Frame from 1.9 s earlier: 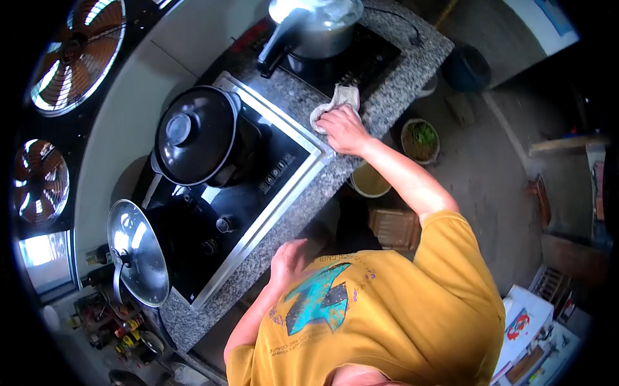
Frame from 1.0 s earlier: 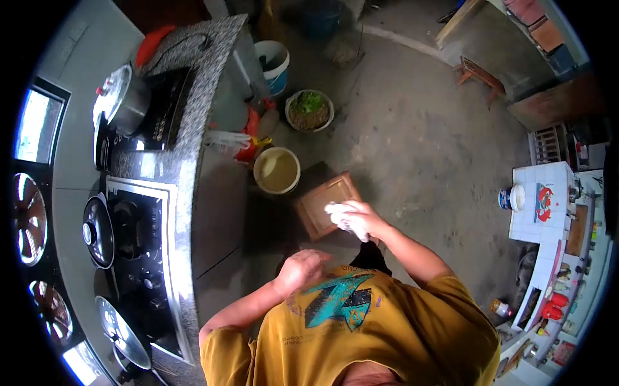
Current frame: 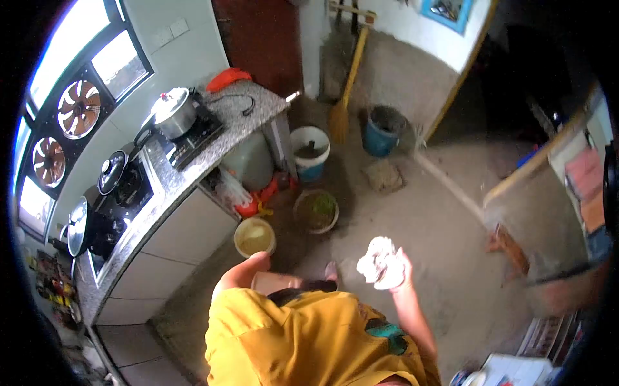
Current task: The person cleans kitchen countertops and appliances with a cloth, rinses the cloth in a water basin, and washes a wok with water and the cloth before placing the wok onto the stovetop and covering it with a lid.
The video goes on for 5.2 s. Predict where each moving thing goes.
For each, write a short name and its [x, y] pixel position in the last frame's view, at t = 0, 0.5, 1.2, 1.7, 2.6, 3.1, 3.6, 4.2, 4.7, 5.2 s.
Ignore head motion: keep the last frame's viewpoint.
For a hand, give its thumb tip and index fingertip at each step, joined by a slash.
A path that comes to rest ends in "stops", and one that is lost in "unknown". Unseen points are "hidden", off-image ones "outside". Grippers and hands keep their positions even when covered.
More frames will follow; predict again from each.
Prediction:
off-white cleaning cloth: [380, 262] [423, 198] [310, 61] [261, 100] [244, 90] [217, 106] [220, 112] [253, 95] [211, 108] [221, 106]
black power cord: [232, 96] [232, 96] [232, 96] [232, 96] [221, 84] [205, 87] [203, 96] [203, 98] [206, 98] [217, 103]
left hand: [263, 267]/[263, 264] [308, 201]/[308, 199] [335, 192]/[328, 194] [283, 103]/[279, 96] [233, 90]/[231, 87] [211, 86]/[210, 87] [207, 94]/[206, 95] [206, 95]/[206, 96] [207, 92]/[205, 94] [219, 102]/[216, 102]
right hand: [400, 247]/[382, 242] [436, 186]/[421, 186] [309, 57]/[304, 56] [268, 108]/[261, 104] [253, 92]/[243, 89] [199, 105]/[195, 102] [232, 119]/[221, 120] [243, 87]/[234, 86] [216, 102]/[210, 101] [219, 109]/[214, 110]

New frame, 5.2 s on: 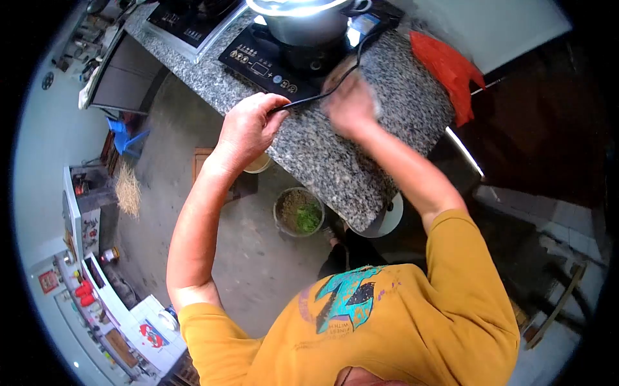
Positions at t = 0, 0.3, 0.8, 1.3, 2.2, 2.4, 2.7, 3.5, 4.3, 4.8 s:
off-white cleaning cloth: [350, 89] [321, 188] [381, 126] [389, 110] [392, 105] [390, 99] [380, 136] [429, 64] [405, 26] [373, 3]
black power cord: [334, 87] [348, 98] [351, 96] [361, 85] [361, 85] [361, 85] [361, 85] [361, 85] [359, 78] [365, 66]
bunch of red and clear plastic bags: [445, 64] [445, 64] [445, 64] [438, 59] [410, 65] [406, 86] [390, 89] [365, 144] [353, 147] [353, 147]
left hand: [283, 113]/[284, 103] [300, 126]/[304, 120] [296, 115]/[304, 108] [457, 64]/[463, 52] [438, 55]/[436, 53] [432, 78]/[431, 73] [425, 78]/[427, 58] [404, 97]/[402, 87] outside [406, 23]/[407, 14]
right hand: [334, 91]/[342, 76] [328, 209]/[316, 192] [369, 156]/[372, 130] [390, 153]/[381, 123] [407, 146]/[388, 126] [403, 144]/[386, 122] [390, 152]/[383, 139] [432, 93]/[429, 70] [408, 34]/[403, 28] [385, 17]/[373, 4]

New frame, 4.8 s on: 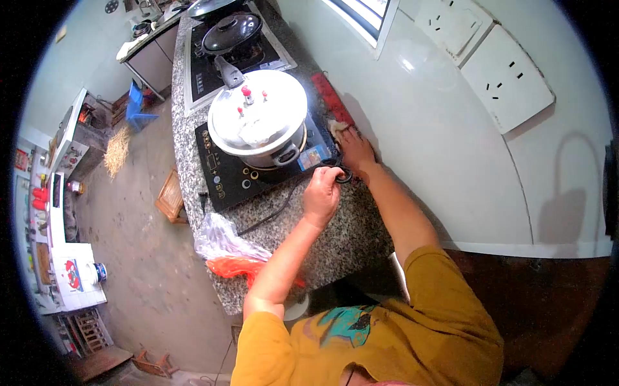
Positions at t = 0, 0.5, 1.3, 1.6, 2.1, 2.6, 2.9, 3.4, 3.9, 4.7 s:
off-white cleaning cloth: [342, 133] [365, 169] [384, 265] [338, 214] [385, 220] [340, 280] [436, 184] [398, 184] [406, 275] [399, 233]
left hand: [335, 181]/[339, 173] [341, 182]/[346, 174] [333, 292]/[342, 282] [339, 320]/[346, 311] [328, 340]/[335, 332] [313, 357]/[317, 350] [318, 356]/[322, 349] [320, 348]/[323, 340] [302, 358]/[304, 352] [315, 343]/[317, 336]
right hand: [345, 152]/[342, 133] [358, 192]/[367, 170] [385, 269]/[388, 260] [331, 235]/[333, 215] [374, 239]/[388, 221] [356, 281]/[351, 275] [463, 209]/[458, 180] [401, 197]/[395, 180] [407, 262]/[405, 260] [400, 235]/[404, 228]

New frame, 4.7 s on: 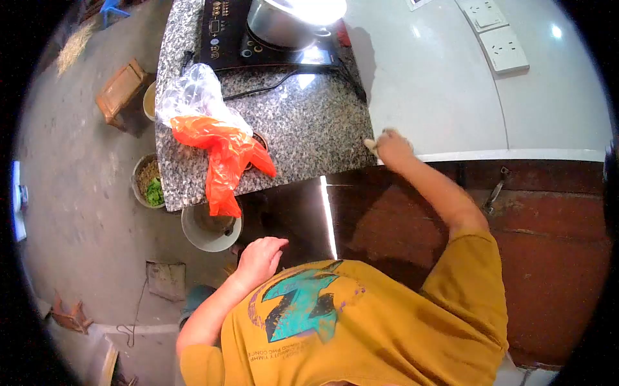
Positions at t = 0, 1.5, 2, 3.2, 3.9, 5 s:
off-white cleaning cloth: [379, 145] [427, 19] [366, 71] outside [387, 96] outside
left hand: [279, 255]/[284, 243] [283, 239]/[288, 228] [295, 167]/[304, 154] [293, 170]/[299, 161] stops
right hand: [381, 146]/[383, 142] [431, 23]/[435, 13] [366, 80]/[365, 71] outside [385, 104]/[386, 96] [517, 9]/outside

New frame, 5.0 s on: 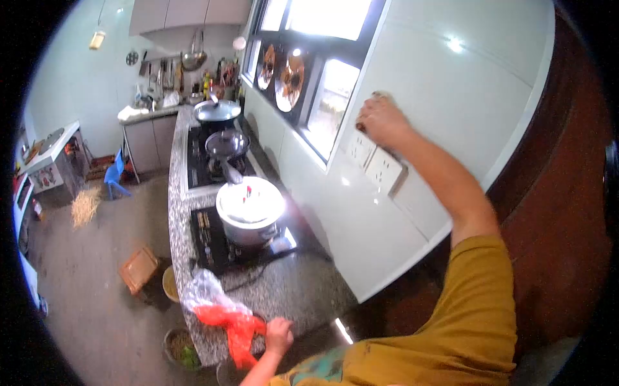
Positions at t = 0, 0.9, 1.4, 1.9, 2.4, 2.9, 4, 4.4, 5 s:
off-white cleaning cloth: [370, 112] [421, 217] [384, 233] [319, 286] [282, 278] [312, 245] [300, 251] [319, 250] [230, 184]
bunch of red and clear plastic bags: [221, 313] [221, 313] [221, 313] [223, 311] [228, 322] [245, 317] [266, 306] [283, 315] [256, 313]
left hand: [287, 329]/[291, 324] [289, 329]/[292, 325] [291, 340]/[295, 335] [233, 328]/[224, 315] [237, 322]/[211, 302] [257, 322]/[245, 303] [271, 317]/[266, 296] [275, 325]/[282, 311] [261, 331]/[253, 312]
right hand: [373, 126]/[366, 119] [428, 225]/[423, 217] [390, 241]/[390, 228] [322, 286]/[318, 275] [289, 284]/[284, 277] [320, 242]/[316, 236] [303, 241]/[296, 240] [323, 240]/[317, 235] [230, 177]/[226, 164]

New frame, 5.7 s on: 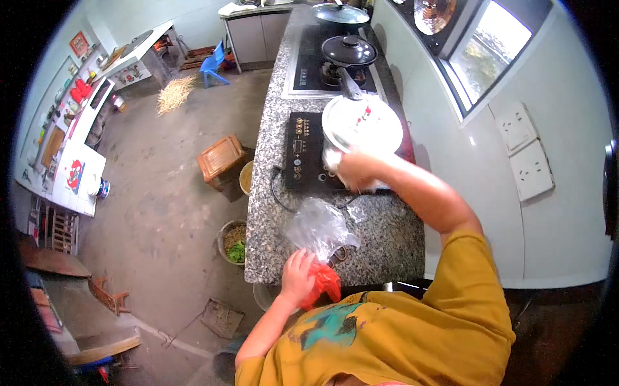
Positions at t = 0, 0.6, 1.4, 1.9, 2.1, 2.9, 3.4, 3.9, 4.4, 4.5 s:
off-white cleaning cloth: [339, 164] [419, 190] [362, 210] [370, 291] [387, 319] [360, 237] [409, 317] [388, 322] [367, 314] [365, 307]
black power cord: [348, 202] [348, 202] [348, 202] [348, 202] [348, 202] [339, 232] [339, 224] stops
bunch of red and clear plastic bags: [319, 249] [319, 259] [243, 276] [252, 293] [259, 295] [259, 307] [342, 250] [408, 236] stops
scissors with black and orange handles: [338, 254] [338, 254] [338, 254] [338, 254] [338, 254] [338, 254] [338, 254] [338, 254] [390, 251] [384, 258]
left hand: [311, 275]/[312, 255] [308, 279]/[313, 271] [225, 293]/[223, 287] [230, 307]/[229, 304] [237, 306]/[236, 302] [240, 323]/[237, 317] [333, 267]/[336, 260] [345, 251]/[342, 231] [382, 259]/[381, 239] [370, 263]/[369, 245]
right hand: [355, 181]/[353, 175] [423, 196]/[423, 185] [376, 209]/[372, 205] [376, 285]/[373, 285] [391, 308]/[388, 305] [377, 251]/[369, 247] [409, 312]/[406, 310] [397, 324]/[389, 318] [379, 317]/[371, 309] [373, 307]/[365, 297]

